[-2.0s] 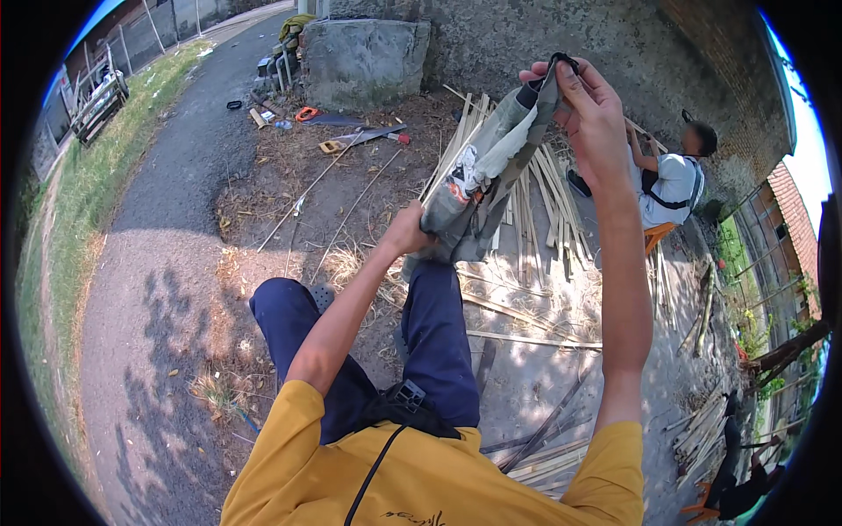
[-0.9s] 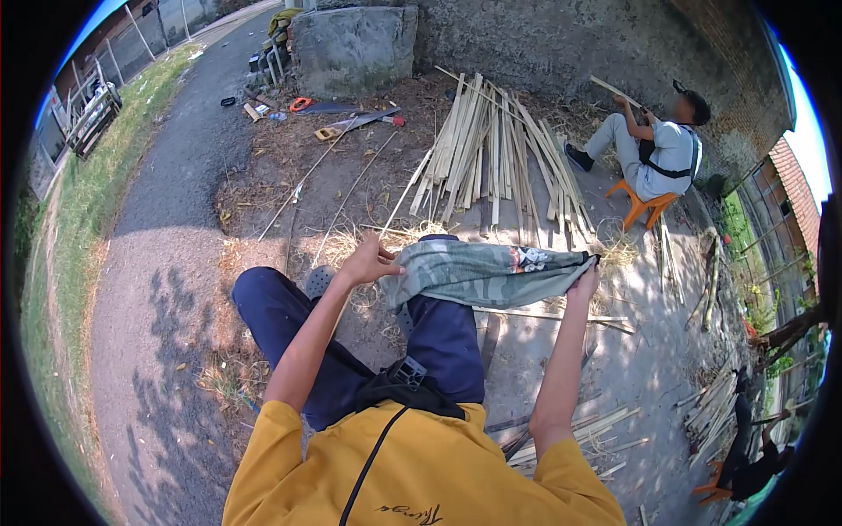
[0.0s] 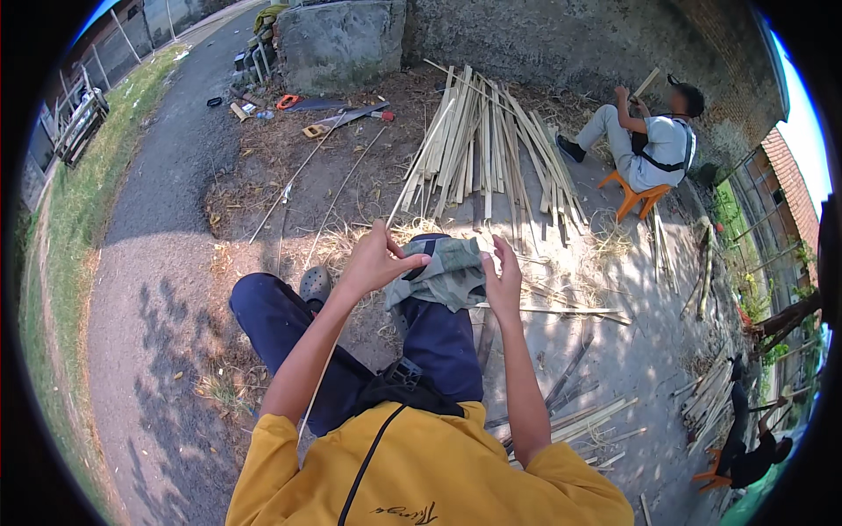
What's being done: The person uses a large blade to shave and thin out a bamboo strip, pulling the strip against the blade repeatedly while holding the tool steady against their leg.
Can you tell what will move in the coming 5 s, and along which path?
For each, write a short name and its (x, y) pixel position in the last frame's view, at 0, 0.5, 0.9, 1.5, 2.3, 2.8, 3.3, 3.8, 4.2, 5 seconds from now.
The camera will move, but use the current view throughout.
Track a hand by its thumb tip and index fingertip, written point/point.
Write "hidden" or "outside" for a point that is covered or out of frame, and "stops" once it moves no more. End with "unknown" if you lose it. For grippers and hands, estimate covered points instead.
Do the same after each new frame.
thin bamboo strip: (368, 266) (359, 256) (373, 231) (320, 233) (399, 198) (405, 205) (406, 191) (410, 188) (405, 249) (386, 288)
left hand: (424, 252)/(389, 239) (395, 229)/(380, 218) (391, 240)/(374, 244) (357, 228)/(354, 226) (253, 205)/(225, 186) (232, 204)/(212, 179) (228, 218)/(221, 219) (232, 224)/(224, 226) (185, 257)/(180, 228) (368, 291)/(371, 295)
right hand: (483, 251)/(493, 235) (489, 240)/(495, 227) (460, 226)/(473, 201) (502, 217)/(499, 199) (597, 235)/(592, 238) (600, 241)/(595, 244) (586, 234)/(585, 234) (582, 238)/(581, 237) (593, 249)/(588, 252) (545, 235)/(535, 239)

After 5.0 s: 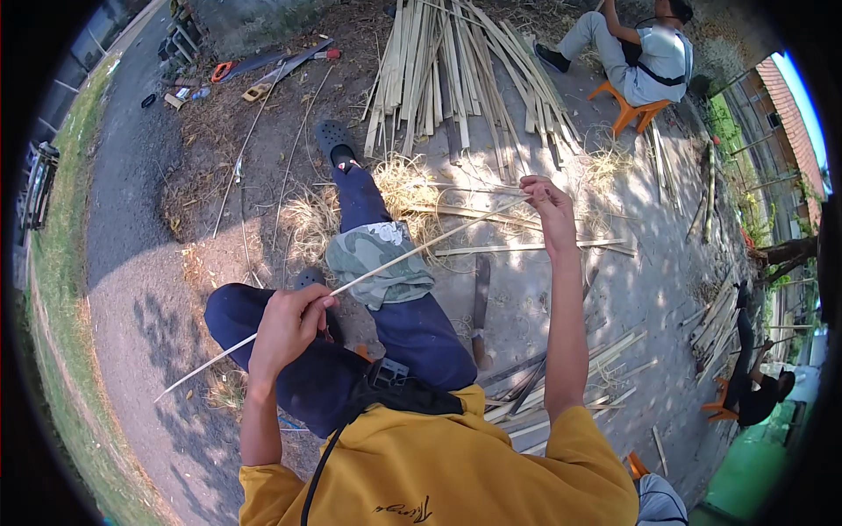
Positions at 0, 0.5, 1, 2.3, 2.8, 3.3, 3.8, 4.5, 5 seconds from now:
thin bamboo strip: (345, 288) (327, 270) (363, 275) (382, 298) (376, 302) (376, 316) (379, 322) (368, 330) (361, 339)
machete with wooden handle: (480, 305) (480, 305) (483, 297) (478, 263) (335, 263) (330, 257) (334, 257) (331, 250) (331, 244)
left hand: (325, 298)/(330, 300) (301, 298)/(308, 305) (350, 290)/(352, 295) (381, 296)/(389, 302) (381, 296)/(384, 303) (377, 311)/(378, 319) (385, 309)/(384, 317) (373, 319)/(377, 327) (367, 326)/(373, 330)
right hand: (537, 182)/(524, 187) (509, 268)/(526, 258) (475, 336)/(496, 333) (527, 316)/(522, 334) (393, 296)/(413, 283) (397, 291)/(419, 281) (403, 290)/(422, 279) (398, 291)/(420, 280) (404, 283)/(423, 276)

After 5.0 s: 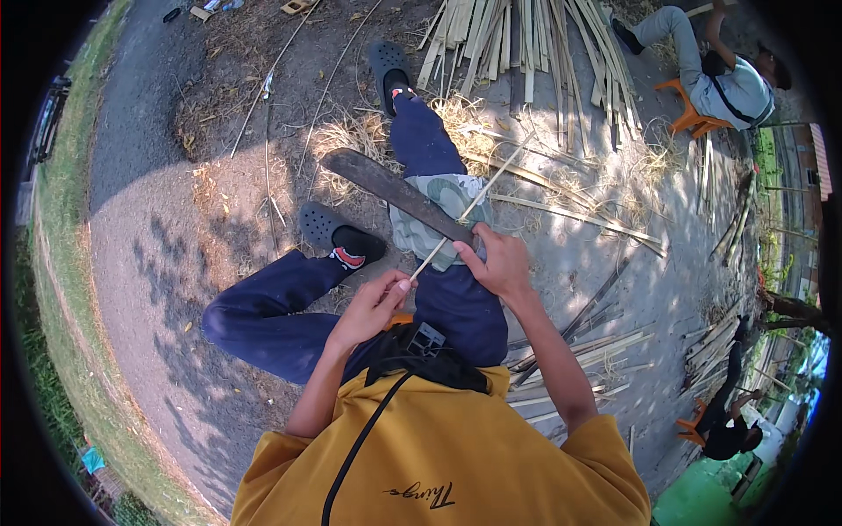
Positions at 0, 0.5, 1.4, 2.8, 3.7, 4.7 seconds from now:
thin bamboo strip: (396, 295) (420, 261) (383, 307) (419, 259) (416, 268) (391, 289)
machete with wooden handle: (405, 199) (390, 219) (407, 197) (399, 216) (398, 216) (409, 201)
left hand: (406, 282)/(410, 286) (430, 252)/(434, 264) (377, 311)/(381, 327) (426, 253)/(427, 256) (420, 263)/(423, 260) (403, 282)/(401, 278)
right hand: (456, 241)/(476, 235) (445, 253)/(466, 242) (452, 239)/(472, 233) (444, 261)/(463, 248) (442, 253)/(463, 245) (449, 240)/(468, 239)

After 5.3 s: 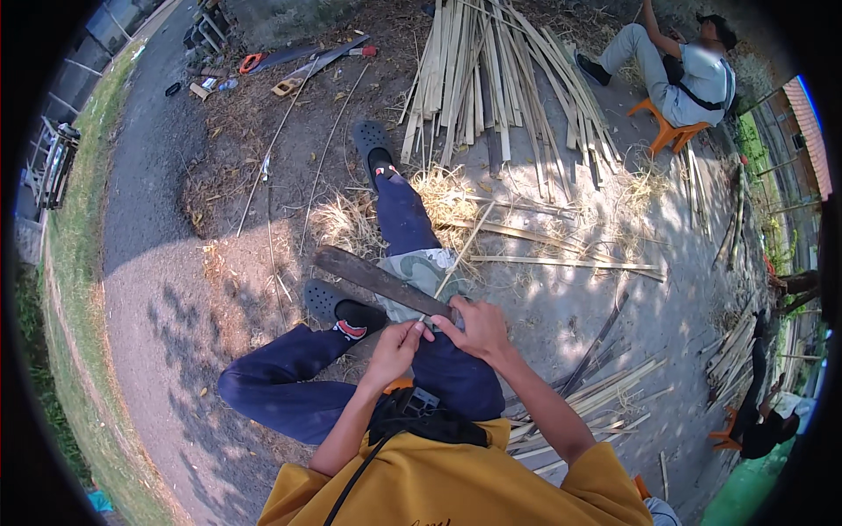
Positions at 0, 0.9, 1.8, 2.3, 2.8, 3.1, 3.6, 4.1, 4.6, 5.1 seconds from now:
thin bamboo strip: (404, 342) (375, 386) (400, 343) (408, 342) (393, 359) (391, 367) (388, 369) (383, 383) (372, 395) (372, 395)
left hand: (421, 323)/(428, 339) (375, 387)/(375, 399) (410, 329)/(412, 334) (416, 331)/(421, 339) (405, 347)/(406, 357) (400, 352)/(402, 360) (395, 362)/(395, 370) (387, 378)/(388, 388) (373, 392)/(374, 404) (371, 395)/(371, 403)

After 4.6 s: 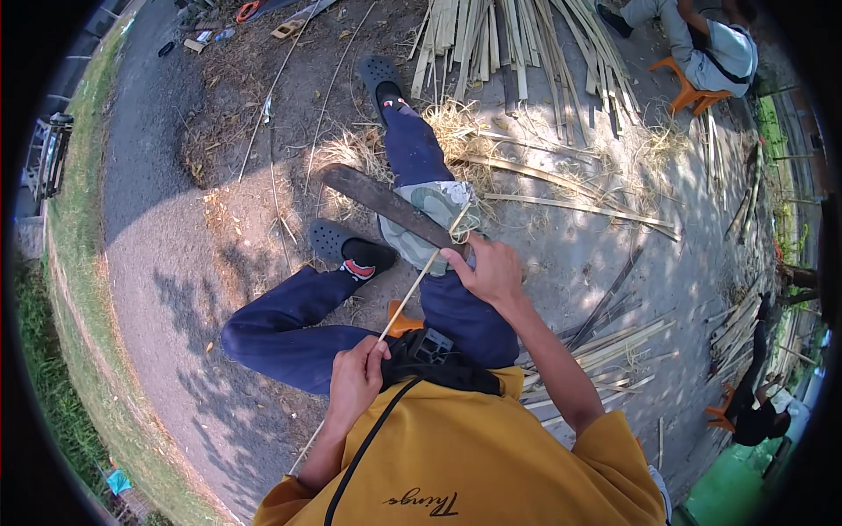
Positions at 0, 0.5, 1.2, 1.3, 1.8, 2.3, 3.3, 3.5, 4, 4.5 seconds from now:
thin bamboo strip: (380, 341) (380, 340) (371, 355) (379, 346) (346, 371) (317, 366) (374, 334) (374, 334) (378, 341) (344, 329)
machete with wooden handle: (397, 210) (395, 212) (399, 203) (392, 217) (407, 198) (475, 178) (570, 170) (572, 169) (591, 179) (532, 215)
left hand: (381, 338)/(382, 351) (379, 340)/(379, 350) (374, 352)/(374, 367) (375, 348)/(375, 363) (346, 371)/(348, 384) (316, 371)/(322, 381) (377, 335)/(378, 343) (377, 334)/(378, 342) (379, 345)/(379, 351) (344, 333)/(350, 338)
right hand: (444, 248)/(465, 240) (437, 255)/(459, 245) (442, 249)/(461, 240) (438, 256)/(457, 244) (448, 244)/(467, 239) (486, 243)/(482, 253) (529, 228)/(532, 229) (529, 229)/(534, 232) (540, 229)/(545, 232) (530, 253)/(546, 241)

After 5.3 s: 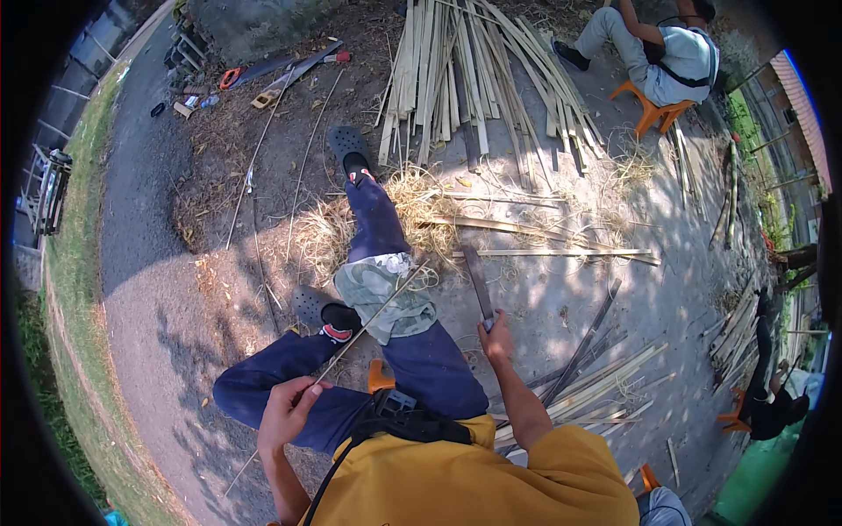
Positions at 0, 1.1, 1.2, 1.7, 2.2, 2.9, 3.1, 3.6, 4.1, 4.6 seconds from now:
thin bamboo strip: (321, 376) (318, 321) (320, 315) (353, 304) (340, 219) (348, 203) (348, 261) (330, 180) (334, 137) (334, 153)
left hand: (319, 384)/(326, 384) (348, 360)/(332, 311) (292, 345)/(260, 300) (186, 333)/(183, 322) (181, 312)/(167, 305) (192, 298)/(181, 300) (186, 308)/(175, 309) (195, 305)/(179, 308) (189, 290)/(173, 298) (189, 297)/(170, 303)
right hand: (479, 320)/(499, 306) (519, 287)/(518, 283) (542, 278)/(541, 273) (588, 260)/(582, 252) (589, 238)/(591, 218) (571, 228)/(573, 225) (573, 231)/(577, 222) (558, 213)/(581, 201) (551, 202)/(579, 197) (565, 205)/(575, 203)

